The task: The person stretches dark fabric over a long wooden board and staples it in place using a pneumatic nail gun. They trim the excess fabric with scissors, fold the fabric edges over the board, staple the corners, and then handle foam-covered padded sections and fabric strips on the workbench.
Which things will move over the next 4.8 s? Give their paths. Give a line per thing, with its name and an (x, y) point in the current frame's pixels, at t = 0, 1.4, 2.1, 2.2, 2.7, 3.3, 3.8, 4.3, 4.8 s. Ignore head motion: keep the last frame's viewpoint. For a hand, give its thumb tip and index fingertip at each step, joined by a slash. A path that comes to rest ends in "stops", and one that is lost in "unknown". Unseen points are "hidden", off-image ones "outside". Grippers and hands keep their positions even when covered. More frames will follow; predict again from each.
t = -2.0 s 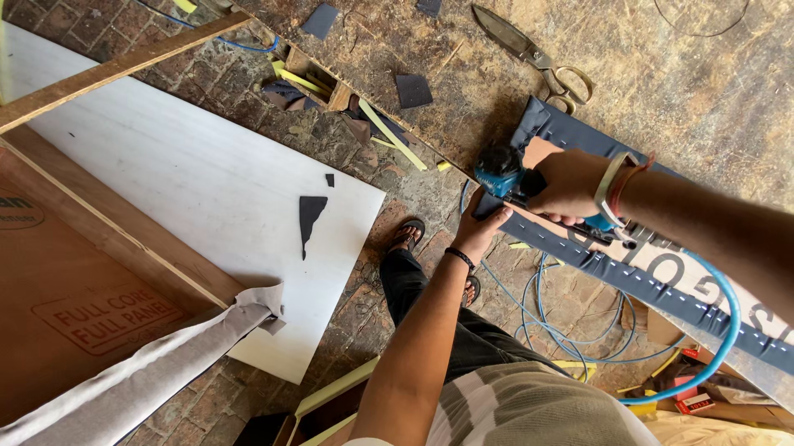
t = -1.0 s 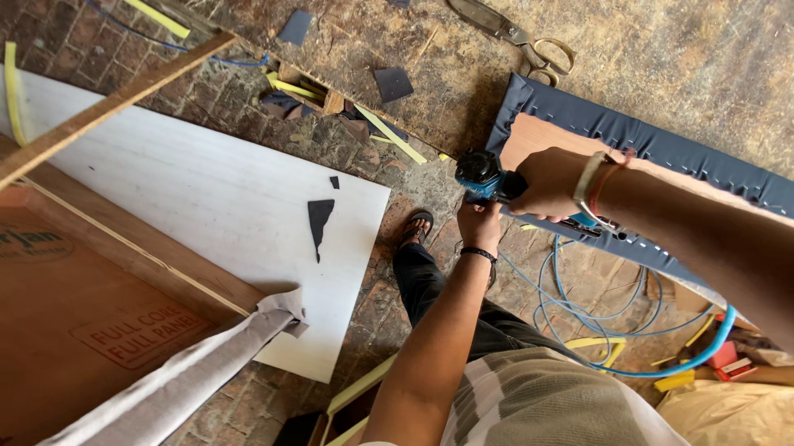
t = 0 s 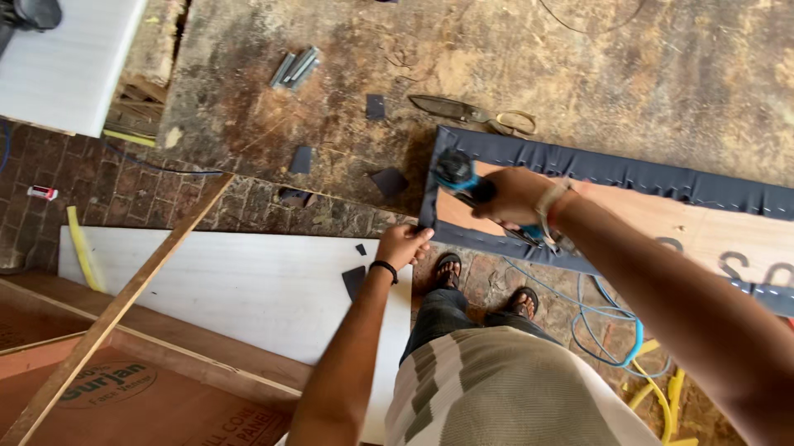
blue pneumatic staple gun: (478, 190) (611, 261) (579, 256) (587, 263) (787, 335) outside outside outside outside
long wooden board wrapped in dark fabric: (676, 229) (678, 240) (670, 239) (665, 242) (645, 239) (604, 235) (543, 244) (542, 244) (517, 216)
left hand: (428, 232)/(426, 242) (468, 196)/(469, 192) (466, 197)/(469, 195) (488, 207)/(494, 206) (652, 214)/(662, 196) (663, 193)/(635, 182) (585, 189)/(560, 159) (611, 209)/(579, 176) (607, 174)/(584, 163)
right hand: (475, 213)/(485, 206) (600, 274)/(603, 284) (569, 272)/(580, 270) (582, 283)/(595, 274) (781, 331)/(778, 345) outside outside (689, 248)/(698, 255) (669, 254)/(674, 267)

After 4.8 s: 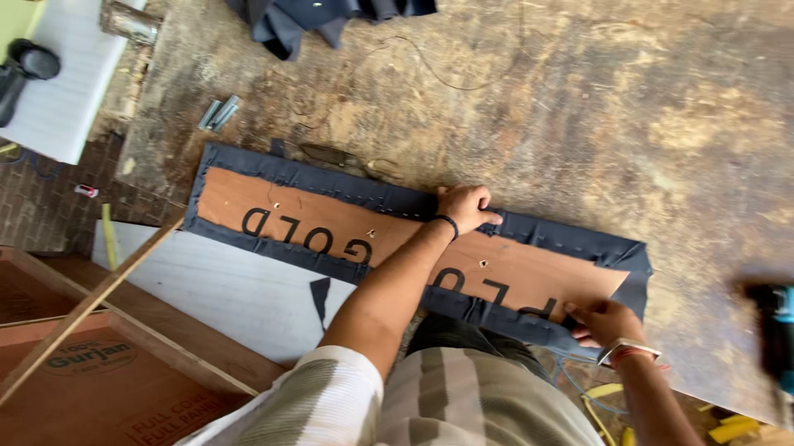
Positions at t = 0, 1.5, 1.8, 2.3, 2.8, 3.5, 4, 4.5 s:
blue pneumatic staple gun: (779, 328) (779, 328) (779, 328) (779, 328) (789, 323) (640, 254) (632, 261) (706, 265)
long wooden board wrapped in dark fabric: (416, 251) (375, 235) (368, 233) (365, 232) (363, 228) (358, 228) (359, 228) (367, 229)
left hand: (502, 219)/(479, 206) (558, 260)/(533, 221) (555, 266)/(546, 224) (578, 244)/(549, 220) (566, 225)/(550, 221) (569, 222)/(558, 222) (566, 220)/(555, 220) (558, 220)/(554, 208)
right hand: (569, 303)/(579, 316) (563, 261)/(568, 271) (551, 249)/(553, 257) (558, 227)/(556, 232) (741, 338)/outside (616, 265)/(653, 269) (610, 276)/(646, 286) (643, 276)/(660, 254)

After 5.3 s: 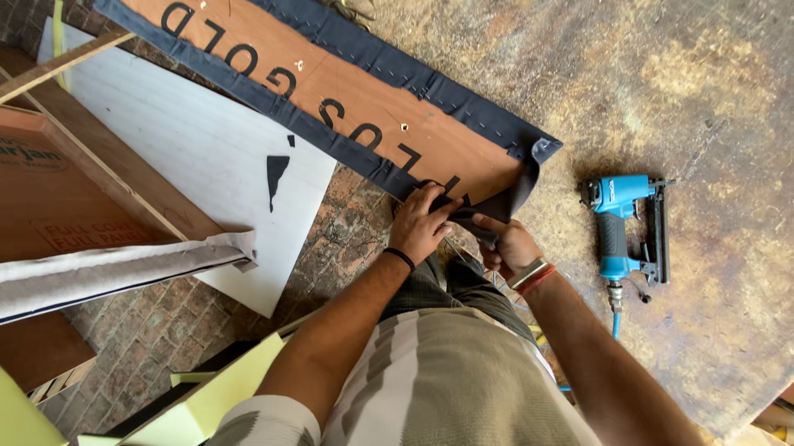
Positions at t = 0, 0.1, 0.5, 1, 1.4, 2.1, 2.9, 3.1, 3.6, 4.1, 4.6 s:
blue pneumatic staple gun: (625, 225) (625, 225) (625, 225) (625, 225) (625, 225) (625, 225) (629, 222) (628, 219) (471, 263) (458, 258) (555, 252)
long wooden board wrapped in dark fabric: (329, 93) (328, 93) (328, 95) (329, 93) (327, 94) (321, 85) (324, 79) stops
left hand: (449, 228)/(460, 200) (444, 218)/(459, 196) (440, 220)/(460, 197) (452, 225)/(460, 195) (462, 206)/(444, 203) (457, 202)/(433, 202) (451, 198)/(431, 204) (452, 194)/(435, 198) (455, 199)/(439, 194) (456, 196)/(439, 193) (475, 215)/(494, 155)
right hand: (476, 219)/(478, 234) (482, 226)/(484, 237) (467, 247)/(484, 204) (463, 220)/(468, 194) (432, 185)/(419, 165) (534, 193)/(544, 197) (590, 232)/(668, 233) (588, 232)/(654, 220) (454, 281)/(468, 284) (448, 281)/(461, 291) (530, 271)/(573, 254)

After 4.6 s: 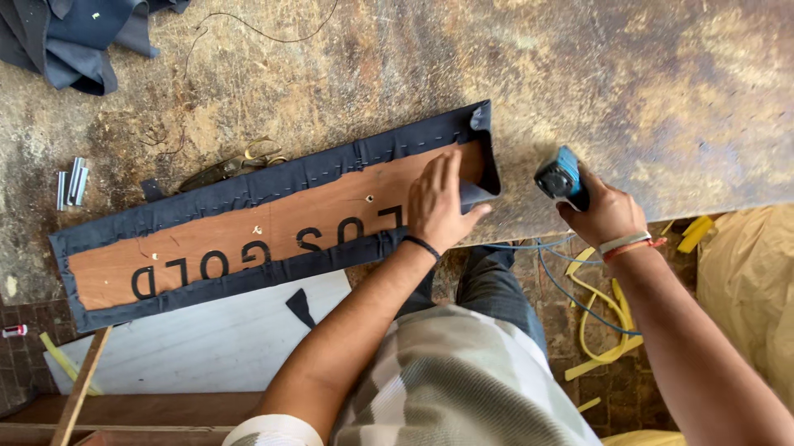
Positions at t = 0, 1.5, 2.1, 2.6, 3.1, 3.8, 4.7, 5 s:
blue pneumatic staple gun: (567, 180) (588, 164) (588, 164) (589, 163) (503, 176) (486, 192) (417, 127) (378, 134)
long wooden board wrapped in dark fabric: (279, 221) (271, 232) (295, 231) (273, 252) (253, 263) (252, 264) (240, 259) (240, 259)
left hand: (480, 208)/(451, 156) (454, 182)/(425, 185) (427, 165)/(402, 179) (423, 166)/(408, 184) (428, 169)/(413, 184) (429, 165)/(418, 178) (398, 164)/(361, 99) (349, 188)/(334, 194)
right hand: (560, 207)/(578, 166) (435, 213)/(439, 195) (479, 192)/(453, 168) (556, 203)/(611, 166) (500, 200)/(529, 196) (488, 215)/(515, 208) (418, 101)/(404, 117) (385, 98)/(370, 115)

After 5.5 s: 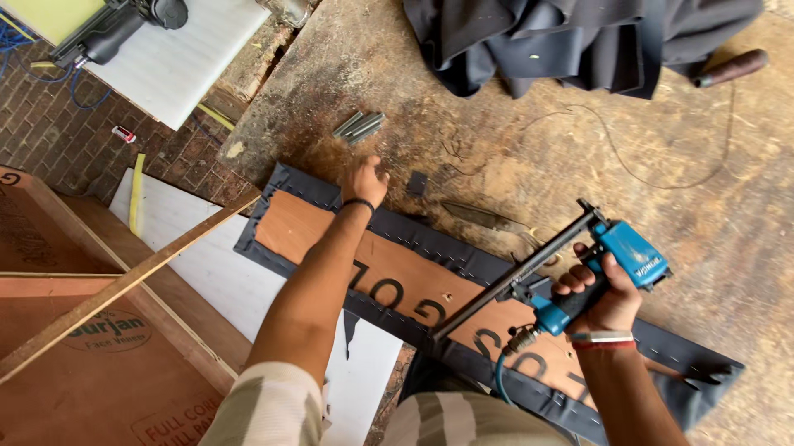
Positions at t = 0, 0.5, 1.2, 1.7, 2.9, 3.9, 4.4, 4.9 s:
blue pneumatic staple gun: (589, 273) (550, 287) (531, 346) outside outside (766, 430) (768, 428) outside
strip of metal staples: (367, 133) (382, 154) (487, 335) (413, 445) hidden hidden hidden hidden
left hand: (387, 172)/(378, 156) (375, 163)/(372, 158) (472, 342)/(466, 332) (413, 445)/(408, 435) outside (568, 384)/(560, 372) (662, 380)/(637, 333) (659, 359)/(626, 357)
right hand: (612, 257)/(579, 249) (576, 275)/(548, 269) (539, 303)/(507, 300) (461, 381)/(435, 379) (349, 431)/(339, 424) (754, 381)/(719, 364) (718, 426)/(756, 413) (697, 405)/(707, 390)

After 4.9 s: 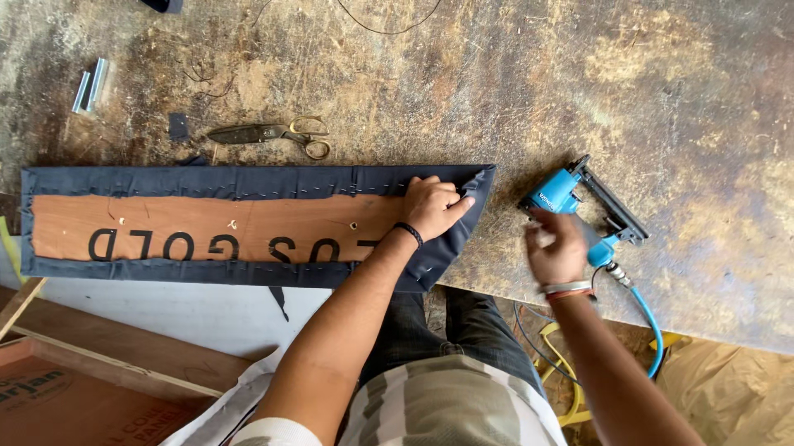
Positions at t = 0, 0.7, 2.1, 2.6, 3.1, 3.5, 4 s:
blue pneumatic staple gun: (583, 213) (583, 213) (510, 223) (571, 204) (571, 221) stops
long wooden board wrapped in dark fabric: (254, 229) (253, 226) (249, 234) (249, 231) (258, 229) (274, 210) (276, 224)
left hand: (474, 202)/(452, 213) (455, 191)/(436, 208) (442, 178)/(437, 198) (458, 211)/(430, 211) (432, 161)/(403, 164) (432, 153)/(408, 165) (430, 160)/(412, 177)
right hand: (528, 229)/(535, 212) (512, 204)/(487, 209) (512, 243)/(536, 243) (546, 223)/(574, 188) (480, 220)/(462, 207) (499, 212)/(458, 182) (542, 243)/(610, 197)

